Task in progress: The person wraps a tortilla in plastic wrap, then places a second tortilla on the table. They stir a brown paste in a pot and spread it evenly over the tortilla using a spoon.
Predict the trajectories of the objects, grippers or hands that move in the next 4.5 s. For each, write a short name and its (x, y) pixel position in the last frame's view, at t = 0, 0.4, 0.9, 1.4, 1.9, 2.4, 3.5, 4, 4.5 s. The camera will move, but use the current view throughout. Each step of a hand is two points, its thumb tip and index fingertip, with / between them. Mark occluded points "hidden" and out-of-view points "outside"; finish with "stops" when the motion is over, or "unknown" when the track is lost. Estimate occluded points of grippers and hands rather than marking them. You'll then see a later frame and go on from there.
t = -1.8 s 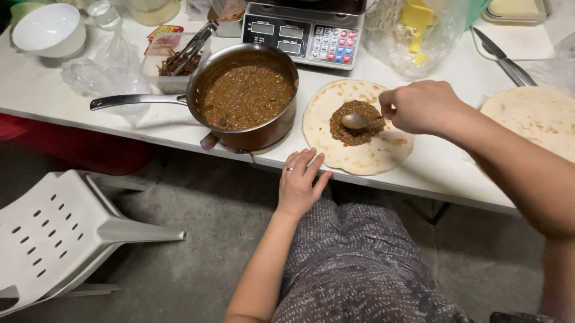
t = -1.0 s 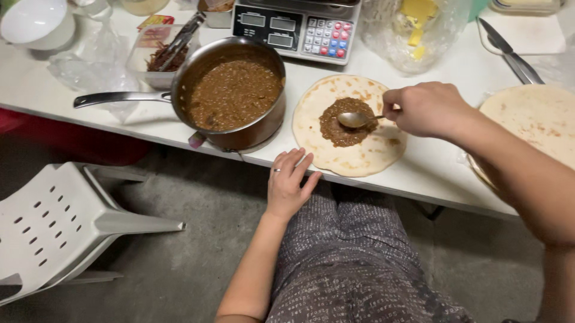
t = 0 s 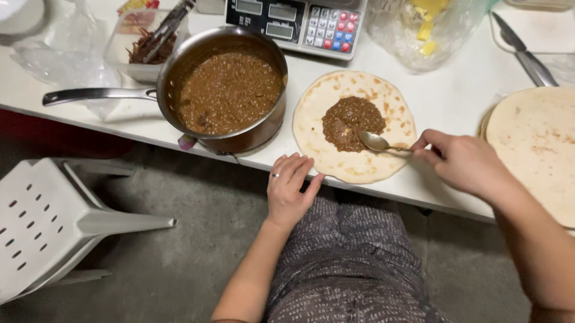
metal spoon: (385, 145) (366, 150) (376, 151) (390, 153) (371, 154) (397, 155) (369, 150) (362, 156) (387, 150)
left hand: (321, 175)/(311, 161) (319, 173)/(312, 161) (323, 169)/(317, 159) (322, 160)/(318, 149) (313, 152)/(311, 138) stops
right hand: (418, 155)/(418, 154) (401, 159)/(401, 156) (408, 155)/(414, 155) (423, 162)/(425, 162) (410, 161)/(408, 158) (431, 163)/(438, 163) (408, 159)/(408, 160) (396, 162)/(405, 162) (424, 160)/(421, 158)

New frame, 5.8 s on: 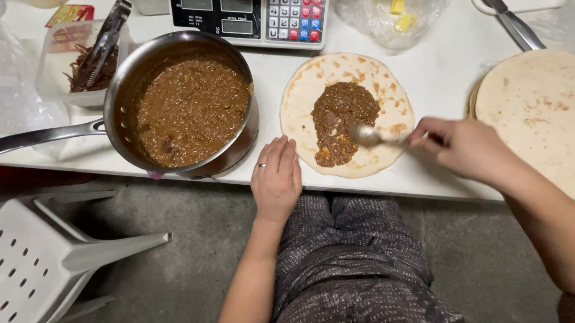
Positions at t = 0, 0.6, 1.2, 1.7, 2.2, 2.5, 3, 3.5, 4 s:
metal spoon: (379, 138) (375, 135) (377, 130) (380, 126) (369, 127) (372, 131) (381, 150) (376, 150) (377, 154)
right hand: (413, 147)/(416, 152) (411, 136)/(419, 141) (412, 131)/(422, 132) (422, 123)/(424, 124) (404, 124)/(411, 129) (405, 131)/(416, 132) (419, 148)/(426, 154) (415, 152)/(422, 153) (416, 155)/(429, 156)

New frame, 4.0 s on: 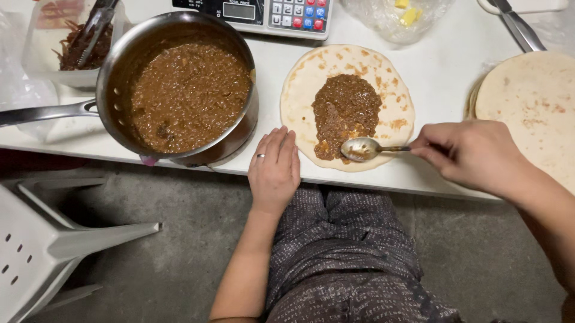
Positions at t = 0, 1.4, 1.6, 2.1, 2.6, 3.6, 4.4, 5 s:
metal spoon: (376, 149) (386, 126) (376, 82) (344, 48) (381, 95) (393, 117) (400, 137) (374, 157)
tortilla topped with brown paste: (347, 108) (347, 108) (347, 108) (347, 108) (354, 113) (360, 114) stops
left hand: (294, 147)/(291, 133) (300, 194)/(293, 167) (290, 188)/(292, 164) (295, 165)/(289, 147) (285, 111)/(276, 101) (290, 124)/(283, 102) (312, 168)/(294, 146) (324, 172)/(298, 145)
right hand: (414, 152)/(427, 153) (424, 132)/(427, 134) (407, 96)/(406, 96) (369, 55)/(369, 56) (413, 107)/(411, 109) (412, 137)/(407, 134) (438, 163)/(436, 162) (410, 179)/(409, 177)

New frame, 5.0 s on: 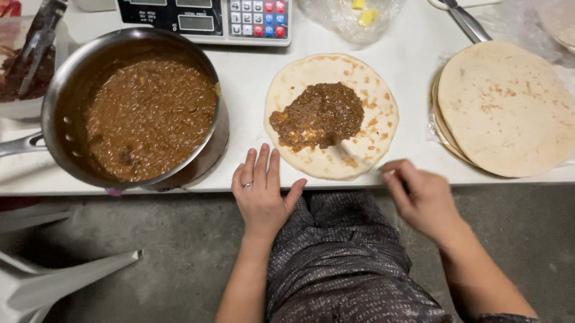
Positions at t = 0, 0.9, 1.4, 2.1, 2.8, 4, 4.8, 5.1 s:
metal spoon: (350, 156) (328, 152) (325, 146) (319, 140) (333, 142) (349, 152) (330, 133) (327, 128)
left hand: (303, 177)/(274, 153) (317, 181)/(259, 125) stops
right hand: (386, 173)/(386, 172) (376, 162)/(358, 154) (365, 152)/(359, 144) (353, 147)/(352, 140) (378, 149)/(370, 143) (385, 159)/(381, 149) (369, 140)/(361, 134) (360, 132)/(358, 125)

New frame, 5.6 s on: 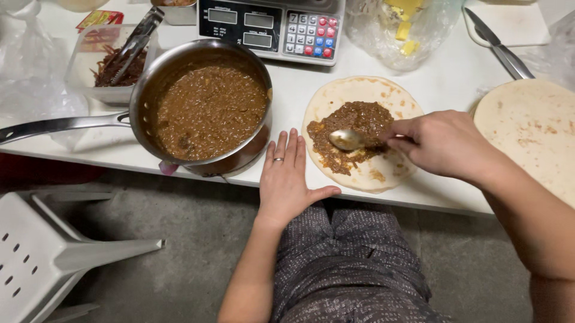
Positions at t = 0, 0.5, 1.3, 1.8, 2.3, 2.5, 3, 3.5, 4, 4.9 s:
metal spoon: (358, 140) (357, 132) (346, 121) (344, 121) (344, 117) (340, 119) (344, 119) (334, 118) (380, 111) (365, 114)
right hand: (393, 147)/(389, 143) (391, 142)/(386, 136) (373, 128)/(372, 125) (373, 132)/(372, 126) (371, 120)/(368, 115) (371, 123)/(368, 118) (372, 126)/(367, 121) (361, 124)/(356, 118) (399, 119)/(397, 119) (395, 123)/(393, 119)

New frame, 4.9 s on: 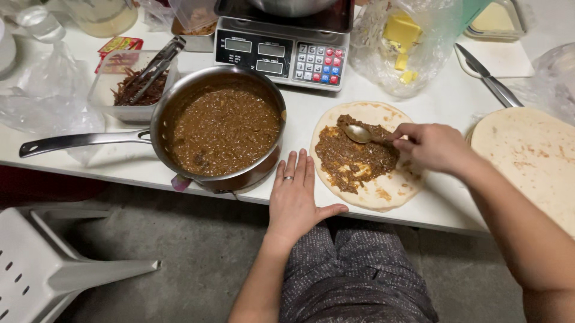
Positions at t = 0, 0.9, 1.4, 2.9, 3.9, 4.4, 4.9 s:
metal spoon: (368, 137) (357, 130) (353, 127) (364, 126) (353, 125) (352, 131) (350, 124)
right hand: (398, 146)/(395, 143) (381, 138)/(379, 135) (375, 130)/(375, 128) (387, 128)/(385, 128) (376, 127)/(375, 124) (379, 141)/(374, 136) (376, 129)/(373, 125)

